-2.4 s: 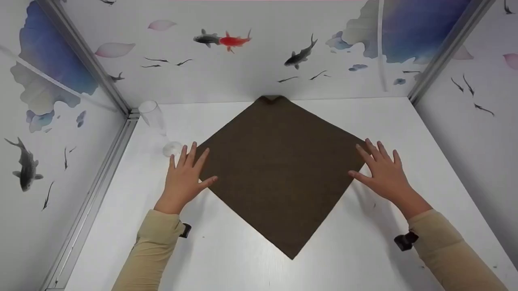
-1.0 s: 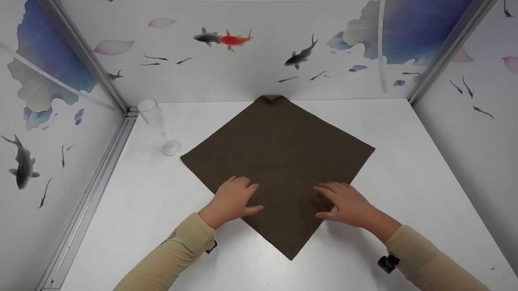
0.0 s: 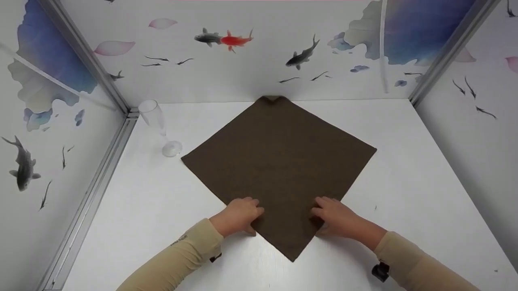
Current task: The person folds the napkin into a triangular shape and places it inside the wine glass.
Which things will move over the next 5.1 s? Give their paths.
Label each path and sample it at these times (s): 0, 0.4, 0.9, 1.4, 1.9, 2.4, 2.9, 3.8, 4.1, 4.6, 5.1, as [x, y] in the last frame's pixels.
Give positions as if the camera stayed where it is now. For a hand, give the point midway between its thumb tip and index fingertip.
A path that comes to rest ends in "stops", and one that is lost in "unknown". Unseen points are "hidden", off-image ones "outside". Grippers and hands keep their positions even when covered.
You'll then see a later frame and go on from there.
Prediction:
left hand: [260, 226] [260, 223] [260, 216] [259, 212] [260, 211] [261, 207] [261, 199] [257, 194] [258, 194] [259, 192] [260, 178]
right hand: [317, 227] [316, 225] [315, 221] [317, 215] [317, 208] [318, 202] [318, 193] [317, 186] [319, 187] [322, 186] [324, 170]

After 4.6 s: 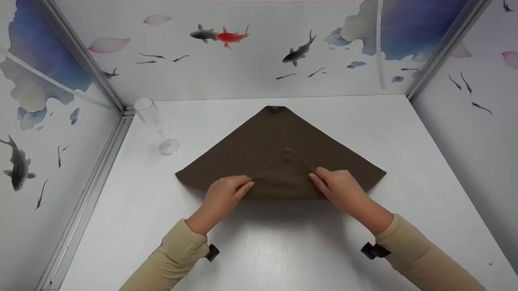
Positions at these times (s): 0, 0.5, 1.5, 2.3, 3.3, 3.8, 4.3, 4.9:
left hand: [257, 189] [257, 175] [255, 143] [250, 143] [251, 135] unknown
right hand: [319, 182] [320, 167] [306, 131] [299, 124] [291, 116] [287, 122] [287, 118] [288, 117]

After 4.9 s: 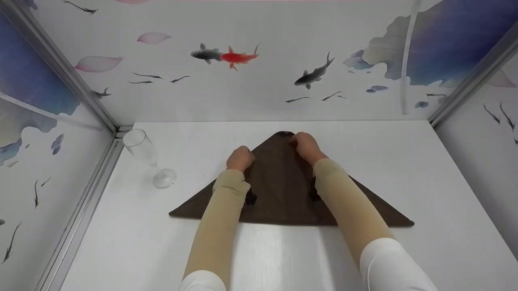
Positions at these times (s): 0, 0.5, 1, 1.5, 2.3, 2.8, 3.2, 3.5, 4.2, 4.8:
left hand: [255, 161] [256, 160] [255, 160] [252, 155] [252, 155] [257, 150] [259, 152] [258, 155] [263, 179] [263, 201]

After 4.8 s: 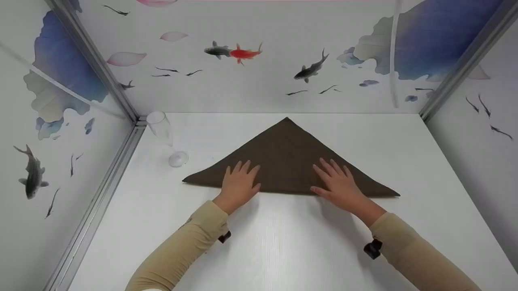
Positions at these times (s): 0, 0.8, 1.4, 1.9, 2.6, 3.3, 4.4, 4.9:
left hand: [263, 176] [252, 191] [245, 195] [243, 196] [234, 193] [227, 193] [226, 191] [230, 196]
right hand: [316, 177] [334, 198] [339, 203] [340, 206] [346, 198] [347, 194] [334, 177] [338, 174]

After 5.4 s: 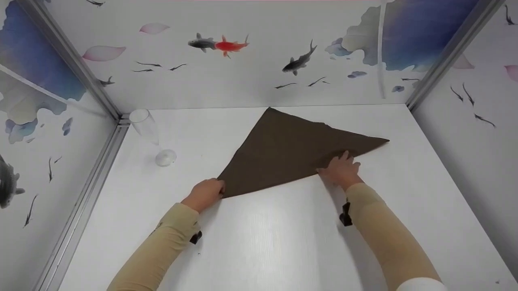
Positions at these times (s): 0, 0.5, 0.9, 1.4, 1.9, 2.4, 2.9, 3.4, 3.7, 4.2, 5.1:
left hand: [226, 195] [225, 194] [226, 196] [230, 201] [234, 201] [234, 201] [235, 194] [246, 176] [258, 167] [258, 163] [255, 176]
right hand: [331, 164] [335, 160] [337, 159] [338, 159] [336, 155] [323, 155] [316, 165] [309, 168] [310, 170] stops

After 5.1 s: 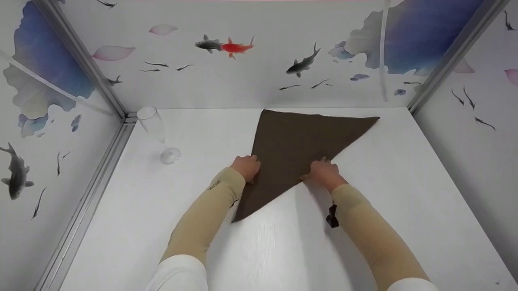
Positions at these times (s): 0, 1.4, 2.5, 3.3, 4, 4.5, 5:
left hand: [258, 175] [270, 163] [273, 172] [277, 175] [282, 177] [285, 180] [287, 183]
right hand: [312, 174] [315, 167] [318, 165] [317, 160] [301, 162] [298, 160] unknown

